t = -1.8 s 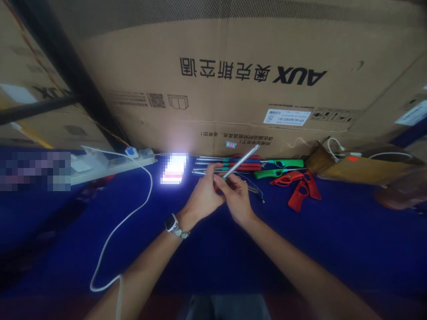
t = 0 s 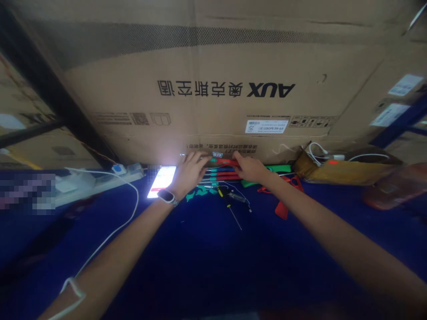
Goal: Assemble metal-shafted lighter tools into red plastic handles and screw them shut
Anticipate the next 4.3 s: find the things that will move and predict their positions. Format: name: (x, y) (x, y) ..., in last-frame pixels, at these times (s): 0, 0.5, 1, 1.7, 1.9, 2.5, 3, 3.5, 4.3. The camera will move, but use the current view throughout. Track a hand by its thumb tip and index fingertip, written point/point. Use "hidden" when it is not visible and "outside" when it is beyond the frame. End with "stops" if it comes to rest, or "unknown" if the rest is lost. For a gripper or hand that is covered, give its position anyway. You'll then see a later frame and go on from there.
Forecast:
red plastic handle half: (283, 208) (283, 208) hidden hidden hidden (289, 201) (271, 196) (256, 198) (257, 196)
green plastic handle half: (250, 183) (250, 183) (256, 182) (266, 174) (265, 173) (261, 174) stops
red plastic handle half: (268, 188) (268, 188) (268, 188) (284, 189) (283, 188) (291, 183) (277, 185) (265, 189) hidden
left hand: (205, 168)/(212, 159) (203, 167)/(207, 168) (244, 183)/(246, 182) (257, 176)/(256, 172) (252, 176)/(251, 173) (276, 185)/(277, 179) (256, 188)/(263, 186) (243, 189)/(247, 188) (248, 187)/(249, 184)
right hand: (235, 167)/(232, 161) (234, 168)/(228, 161) (270, 186)/(261, 179) (269, 198)/(262, 197) (266, 199)/(259, 197) (288, 198)/(299, 183) (258, 200)/(273, 187) (248, 200)/(247, 190) (262, 188)/(256, 187)

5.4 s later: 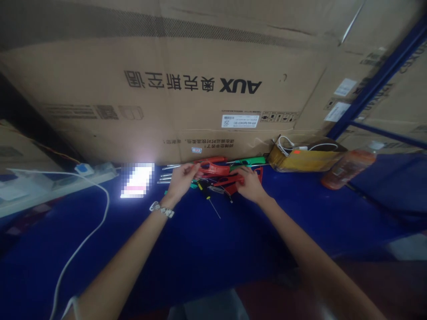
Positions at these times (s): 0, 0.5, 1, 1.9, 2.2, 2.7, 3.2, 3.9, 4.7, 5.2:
red plastic handle half: (212, 170) (209, 163) (208, 164) (180, 187) (168, 178) (174, 175) (188, 166) (168, 190) (189, 212) (185, 211)
yellow and black screwdriver: (207, 196) (207, 196) (207, 196) (207, 196) (205, 192) (211, 182) (227, 179) hidden hidden hidden
left hand: (202, 164)/(200, 170) (198, 160)/(197, 165) (193, 164)/(193, 167) (163, 176)/(164, 181) (146, 171)/(150, 176) (154, 169)/(157, 174) (175, 160)/(172, 167) (151, 174)/(151, 182) (182, 201)/(180, 192) (166, 174)/(170, 179)
right hand: (238, 182)/(229, 176) (235, 184)/(224, 177) (225, 175)/(220, 176) (198, 186)/(200, 182) (206, 193)/(209, 193) (211, 184)/(214, 182) (231, 181)/(227, 176) (186, 183)/(185, 180) (177, 176)/(177, 175) (166, 180)/(172, 175)

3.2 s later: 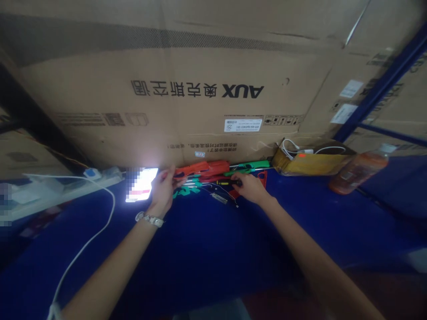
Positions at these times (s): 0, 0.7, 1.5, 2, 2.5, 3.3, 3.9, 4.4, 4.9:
red plastic handle half: (191, 170) (174, 193) (195, 215) (191, 215) stops
metal lighter shaft with igniter mechanism: hidden (182, 182) (179, 176) (176, 183) (178, 182) (170, 192) (170, 194) (169, 194) (170, 198)
yellow and black screwdriver: (231, 182) hidden hidden hidden (222, 184) stops
left hand: (178, 164)/(176, 171) (155, 178)/(155, 186) (185, 205)/(183, 196) (170, 179)/(173, 183) (161, 173)/(168, 177) (156, 171)/(163, 175) (155, 171)/(160, 177) (155, 176)/(162, 176) (158, 178)/(164, 182)
right hand: (235, 184)/(230, 180) (190, 186)/(189, 184) (181, 179)/(181, 179) (169, 184)/(175, 179) (202, 207)/(194, 198) (193, 207)/(197, 205) (184, 213)/(189, 211) (185, 212)/(191, 216) (186, 215)/(195, 211)

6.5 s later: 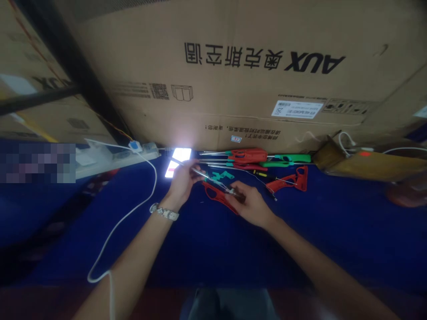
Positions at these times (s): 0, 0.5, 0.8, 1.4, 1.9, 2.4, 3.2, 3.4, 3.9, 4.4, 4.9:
metal lighter shaft with igniter mechanism: (209, 179) (203, 171) (200, 170) (206, 174) (206, 175) (206, 173) (205, 170) (206, 166) (207, 169) (205, 175) (201, 181)
left hand: (196, 160)/(199, 161) (191, 154)/(191, 156) (188, 150)/(190, 155) (198, 157)/(199, 161) (197, 159)/(199, 162) (195, 160)/(198, 161) (190, 155)/(193, 155) (191, 153)/(194, 152) (189, 157)/(194, 152) (192, 164)/(199, 156) (192, 167)/(196, 162)
right hand: (225, 196)/(227, 194) (223, 194)/(227, 184) (225, 190)/(223, 189) (228, 198)/(231, 200) (229, 194)/(226, 193) (230, 192)/(227, 188) (226, 185)/(223, 171) (226, 189)/(225, 172) (234, 180)/(235, 178) (230, 183)/(233, 183) (225, 195)/(222, 194)

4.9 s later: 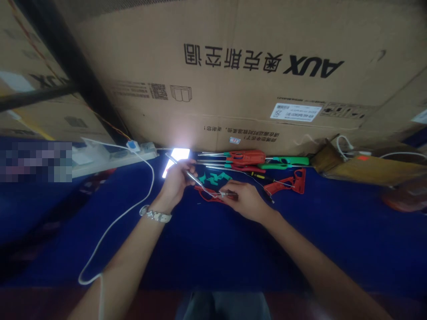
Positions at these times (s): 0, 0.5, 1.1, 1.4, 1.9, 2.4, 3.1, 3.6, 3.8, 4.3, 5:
metal lighter shaft with igniter mechanism: (199, 182) (198, 183) (199, 180) (199, 179) (202, 172) (201, 174) (201, 177) (202, 173) stops
left hand: (190, 168)/(194, 163) (190, 167)/(193, 165) (187, 161)/(190, 159) (186, 160)/(188, 157) (193, 158)/(192, 154) (193, 154)/(190, 152) (198, 159)/(195, 160) (191, 155)/(192, 157) (189, 152)/(190, 155) stops
right hand: (222, 197)/(219, 196) (222, 198)/(216, 197) (220, 198)/(219, 197) (218, 198)/(219, 192) (220, 195)/(221, 198) (220, 193)/(222, 191) (222, 192)/(225, 194) (225, 193)/(221, 191) (221, 201)/(218, 185) (225, 181)/(219, 190) (218, 196)/(221, 193)

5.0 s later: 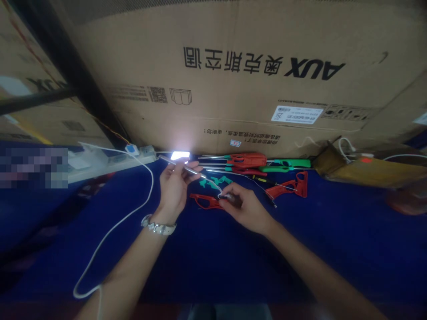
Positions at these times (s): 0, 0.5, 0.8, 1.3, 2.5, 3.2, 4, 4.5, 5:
red plastic handle half: (211, 202) (211, 202) (211, 202) (211, 202) (211, 202) (211, 202) (211, 202) (219, 208) (231, 209)
metal lighter shaft with igniter mechanism: (202, 175) (201, 178) (198, 184) (195, 189) (198, 185) (197, 183) (200, 184) (202, 189) (208, 191)
left hand: (189, 156)/(188, 159) (193, 160)/(193, 162) (189, 165)/(187, 169) (181, 170)/(184, 176) (184, 171)/(186, 178) (186, 172)/(185, 176) (192, 180)/(184, 178) (209, 209)/(218, 201) (226, 212)/(228, 207)
right hand: (219, 200)/(222, 198) (221, 204)/(222, 201) (222, 204)/(220, 204) (218, 206)/(218, 204) (217, 204)/(217, 209) (215, 201)/(217, 206) (216, 207)/(215, 205) (217, 207)/(216, 207) (231, 209)/(225, 201)

